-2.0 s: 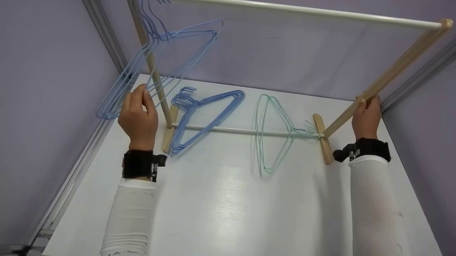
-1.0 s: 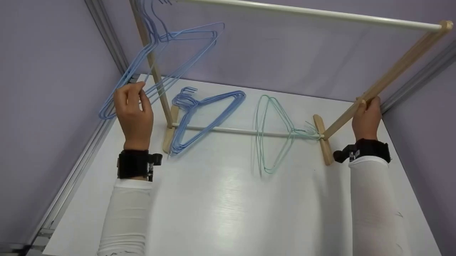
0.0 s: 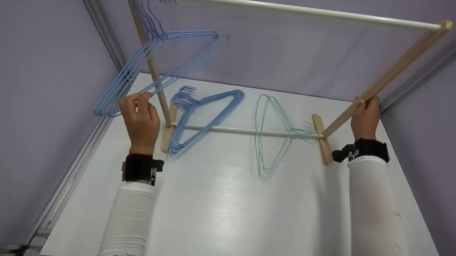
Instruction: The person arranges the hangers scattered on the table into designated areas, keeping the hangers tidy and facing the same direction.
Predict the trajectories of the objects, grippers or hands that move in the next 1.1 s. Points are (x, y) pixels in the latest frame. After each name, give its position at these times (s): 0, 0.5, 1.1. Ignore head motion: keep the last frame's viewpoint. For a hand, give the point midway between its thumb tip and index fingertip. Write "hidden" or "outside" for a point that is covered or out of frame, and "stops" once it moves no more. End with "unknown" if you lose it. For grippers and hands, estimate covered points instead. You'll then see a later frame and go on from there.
left hand: (150, 97) (175, 113) (185, 128)

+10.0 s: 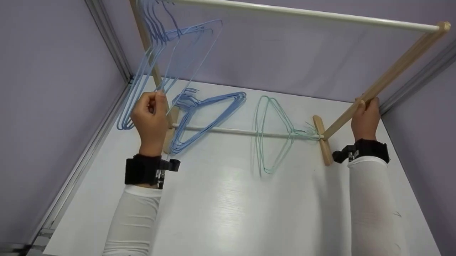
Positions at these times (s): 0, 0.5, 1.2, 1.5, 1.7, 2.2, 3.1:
left hand: (164, 96) (156, 99) (151, 102) (150, 105) (150, 107) (153, 112) (180, 131)

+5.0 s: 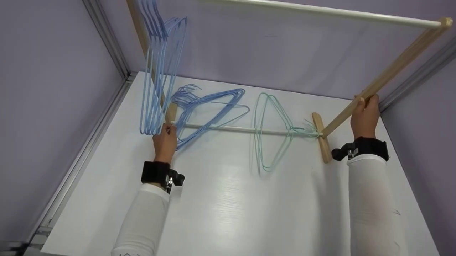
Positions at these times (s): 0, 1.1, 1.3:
blue wire hanger: (207, 117) (223, 101) (229, 94)
left hand: (176, 127) (202, 120) (204, 119)

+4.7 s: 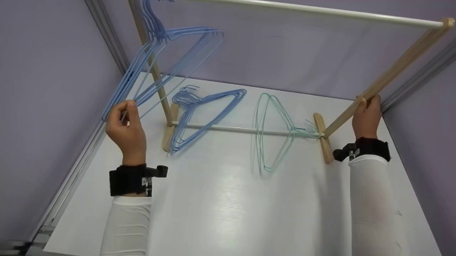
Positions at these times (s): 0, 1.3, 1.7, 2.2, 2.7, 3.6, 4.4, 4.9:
blue wire hanger: hidden hidden hidden hidden hidden (204, 113) (203, 108) (209, 103)
left hand: (137, 104) (118, 117) (133, 117) (170, 123) (184, 125) (180, 126) (180, 118) (191, 114)

